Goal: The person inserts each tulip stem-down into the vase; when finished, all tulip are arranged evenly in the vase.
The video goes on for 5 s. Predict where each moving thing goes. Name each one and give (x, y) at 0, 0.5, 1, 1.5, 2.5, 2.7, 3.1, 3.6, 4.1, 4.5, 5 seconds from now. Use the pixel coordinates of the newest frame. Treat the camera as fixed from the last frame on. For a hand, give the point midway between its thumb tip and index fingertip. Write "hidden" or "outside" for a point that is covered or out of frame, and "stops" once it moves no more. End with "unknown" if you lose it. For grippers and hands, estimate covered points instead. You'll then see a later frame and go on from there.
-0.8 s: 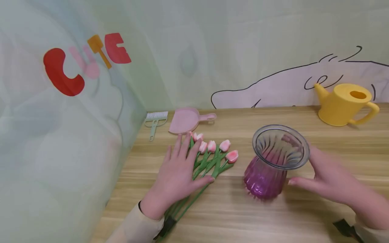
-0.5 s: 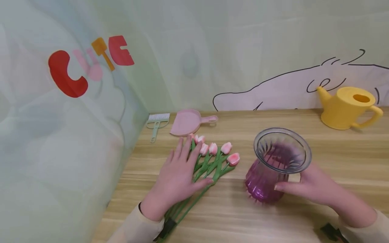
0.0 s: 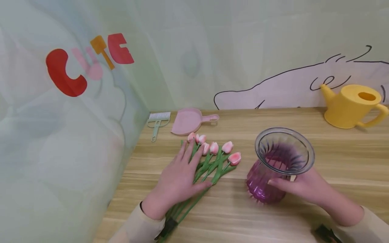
left hand: (201, 163) (201, 166) (201, 171) (199, 185) (196, 193) (196, 194) (199, 192) (202, 192) (201, 184) (201, 184) (203, 181)

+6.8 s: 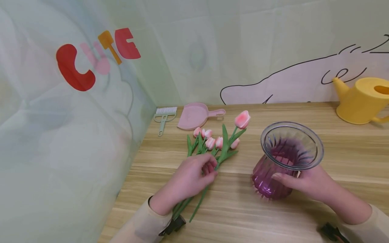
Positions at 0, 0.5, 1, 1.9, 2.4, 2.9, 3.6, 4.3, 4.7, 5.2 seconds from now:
pink tulip with green stem: (220, 161) (220, 158) (220, 156) (216, 151) (210, 145) (206, 143) (199, 139) (189, 129) (185, 126) (182, 124)
left hand: (209, 169) (210, 167) (209, 165) (207, 161) (204, 156) (202, 155) (196, 150) (194, 143) (193, 142) (192, 140)

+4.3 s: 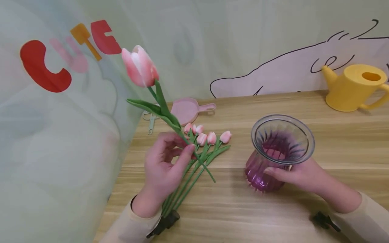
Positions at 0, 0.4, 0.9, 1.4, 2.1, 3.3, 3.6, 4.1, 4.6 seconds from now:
pink tulip with green stem: (176, 128) (171, 126) (168, 125) (145, 123) (111, 116) (94, 122) (102, 124) (104, 129) (108, 129)
left hand: (183, 143) (181, 142) (180, 142) (168, 145) (153, 135) (141, 130) (143, 129) (142, 129) (145, 127)

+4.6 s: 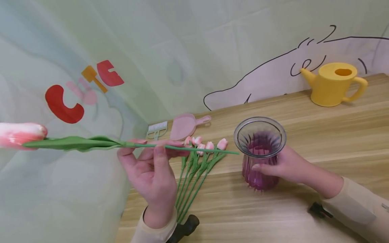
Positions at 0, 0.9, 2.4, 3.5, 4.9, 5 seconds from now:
pink tulip with green stem: (117, 144) (124, 141) (139, 138) (149, 134) (166, 136) (167, 136)
left hand: (146, 139) (150, 137) (168, 136) (181, 136) (194, 138) (194, 139)

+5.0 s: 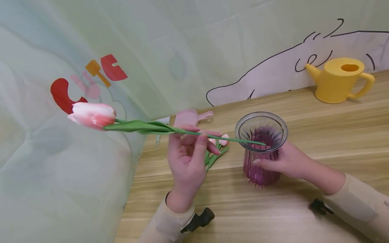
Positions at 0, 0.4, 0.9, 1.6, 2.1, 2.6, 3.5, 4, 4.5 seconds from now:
pink tulip with green stem: (168, 130) (172, 130) (171, 128) (174, 129) (177, 130) (182, 129) (194, 126) (198, 125) (210, 124)
left hand: (195, 133) (197, 132) (197, 132) (199, 131) (202, 133) (205, 133) (213, 133) (216, 132) (226, 133)

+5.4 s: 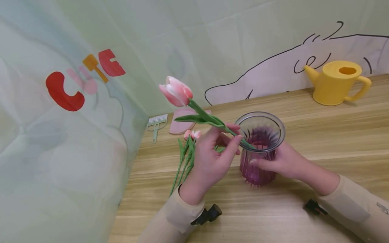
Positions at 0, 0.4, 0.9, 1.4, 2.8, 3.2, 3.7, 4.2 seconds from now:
pink tulip with green stem: (219, 124) (221, 125) (222, 127) (225, 128) (231, 130) (243, 133) (240, 133) (244, 129)
left hand: (232, 133) (231, 131) (228, 130) (229, 131) (230, 133) (227, 132) (222, 132) (212, 129)

